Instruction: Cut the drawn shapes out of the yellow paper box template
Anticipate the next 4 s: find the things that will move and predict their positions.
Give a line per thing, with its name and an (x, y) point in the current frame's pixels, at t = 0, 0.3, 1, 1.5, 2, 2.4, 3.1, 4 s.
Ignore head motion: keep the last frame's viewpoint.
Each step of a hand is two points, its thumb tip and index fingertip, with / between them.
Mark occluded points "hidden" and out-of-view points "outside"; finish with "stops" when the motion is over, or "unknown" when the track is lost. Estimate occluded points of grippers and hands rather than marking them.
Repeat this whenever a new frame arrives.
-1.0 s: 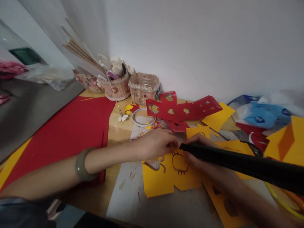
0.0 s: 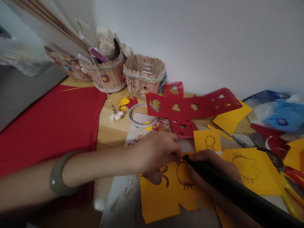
yellow paper box template: (202, 184) (201, 184) (199, 184) (200, 186) (212, 199) (212, 208) (209, 202) (208, 202)
black craft knife: (230, 192) (226, 193) (224, 194) (225, 194) (241, 190) (256, 188) (242, 187) (238, 187)
left hand: (175, 156)/(177, 160) (175, 157)/(176, 160) (175, 157)/(176, 160) (175, 156)/(176, 160) (173, 152)/(175, 156) (176, 160)/(170, 166) (174, 172)/(174, 171) (176, 174)/(179, 163)
right hand: (191, 163)/(189, 163) (189, 165)/(189, 166) (189, 167)/(192, 170) (192, 166)/(193, 167) unknown

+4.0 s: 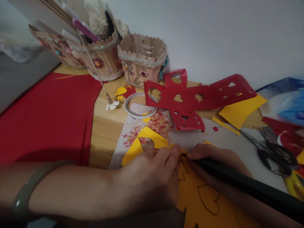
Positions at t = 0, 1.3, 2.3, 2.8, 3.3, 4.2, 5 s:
yellow paper box template: (209, 199) (217, 197) (199, 167) (197, 165) (196, 165) (197, 165) (207, 210)
black craft knife: (245, 186) (296, 199) (239, 206) (225, 199) (223, 198) (223, 200) (294, 200)
left hand: (174, 168)/(178, 157) (175, 144)/(175, 148) (165, 149)/(166, 151) (163, 149)/(165, 151) (164, 148)/(163, 151) (164, 149)/(163, 151) (169, 155)/(169, 156)
right hand: (190, 160)/(188, 163) (192, 161)/(191, 162) (179, 160)/(180, 161) (180, 162)/(179, 163) (181, 162)/(181, 166) (182, 164)/(182, 170) (201, 165)/(208, 160)

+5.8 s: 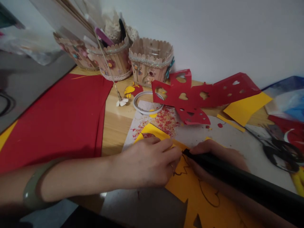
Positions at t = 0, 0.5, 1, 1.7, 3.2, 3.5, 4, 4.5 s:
yellow paper box template: (208, 193) (207, 193) (208, 193) (208, 193) (204, 197) (207, 198) (214, 195) (220, 209)
black craft knife: (242, 182) (236, 183) (237, 184) (237, 186) (222, 191) (234, 187) hidden hidden
left hand: (176, 161)/(174, 160) (175, 161)/(172, 161) (174, 163)/(171, 161) (172, 162)/(171, 161) (172, 161)/(171, 162) (172, 161)/(169, 162) (172, 156)/(186, 143) (186, 163)/(182, 163)
right hand: (190, 154)/(192, 157) (191, 157)/(194, 158) (191, 158)/(192, 163) (192, 161)/(195, 169) (190, 167)/(206, 181) (196, 163)/(201, 164) (262, 131)/(281, 134) (296, 124)/(303, 116)

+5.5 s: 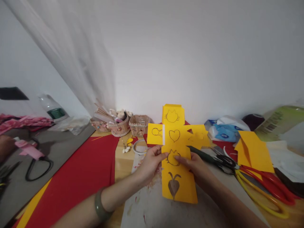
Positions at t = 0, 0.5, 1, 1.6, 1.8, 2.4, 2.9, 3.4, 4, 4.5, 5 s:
yellow paper box template: (174, 139) (176, 140) (181, 139) (183, 139) (183, 139) (184, 140) (183, 140) (181, 141) (179, 143) (180, 143) (181, 142)
left hand: (174, 153)/(172, 150) (174, 152)/(175, 151) (176, 159)/(177, 154) (175, 157)/(176, 157) (174, 157)/(175, 156) (178, 163)/(173, 158) (179, 163)/(174, 157) (176, 164)/(176, 159) (176, 153)/(169, 163) (177, 152)/(168, 163) (177, 155)/(168, 162)
right hand: (174, 156)/(170, 152) (176, 155)/(173, 153) (176, 157)/(174, 154) (176, 159)/(172, 151) (177, 158)/(172, 151) (175, 159)/(171, 152) (176, 157)/(171, 152) (176, 160)/(172, 153) (175, 162)/(171, 154) (176, 162)/(172, 154) (174, 165)/(171, 155)

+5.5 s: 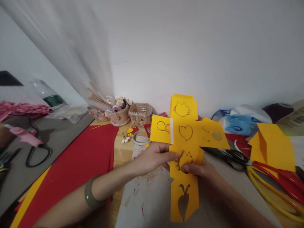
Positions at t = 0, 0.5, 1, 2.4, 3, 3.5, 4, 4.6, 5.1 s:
yellow paper box template: (185, 137) (186, 136) (178, 129) (179, 129) (175, 129) (184, 123) (190, 121) (188, 127) (189, 196)
yellow cat-shaped paper cutout: hidden (192, 165) (178, 148) (171, 146) (172, 147) (159, 145) (162, 148) hidden hidden
left hand: (185, 156)/(180, 160) (182, 153)/(177, 159) (175, 141)/(170, 144) (169, 141)/(164, 147) (168, 143)/(163, 150) (158, 133)/(154, 143) (164, 137)/(164, 135) (173, 145)/(172, 142) (171, 147)/(169, 151)
right hand: (181, 166)/(173, 152) (183, 166)/(183, 165) (186, 147)/(180, 143) (177, 155)/(174, 144) (182, 147)/(175, 144) (189, 142)/(183, 139) (193, 141)/(186, 138) (189, 146)/(185, 144) (195, 161)/(196, 162)

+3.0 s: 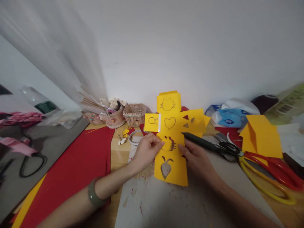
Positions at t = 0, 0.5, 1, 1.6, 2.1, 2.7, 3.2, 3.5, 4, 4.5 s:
yellow paper box template: (170, 127) (178, 121) (182, 118) (181, 124) (183, 190) (181, 192) (184, 201) (184, 204) (184, 204) (186, 139)
yellow cat-shaped paper cutout: (167, 144) (155, 143) (158, 147) hidden hidden hidden hidden hidden hidden hidden
left hand: (163, 141)/(159, 148) (152, 132)/(149, 142) (159, 135)/(159, 133) (167, 142)/(166, 140) (166, 145)/(163, 149) (165, 145)/(161, 154) (166, 145)/(165, 163) (167, 145)/(165, 163) (168, 147)/(162, 161) (162, 137)/(164, 138)
right hand: (177, 144)/(171, 142) (183, 138)/(177, 136) (186, 137)/(180, 135) (182, 142)/(179, 140) (187, 156)/(190, 157) (188, 143)/(190, 135) (187, 145)/(191, 134) (186, 146)/(189, 136) (185, 147)/(187, 136) unknown

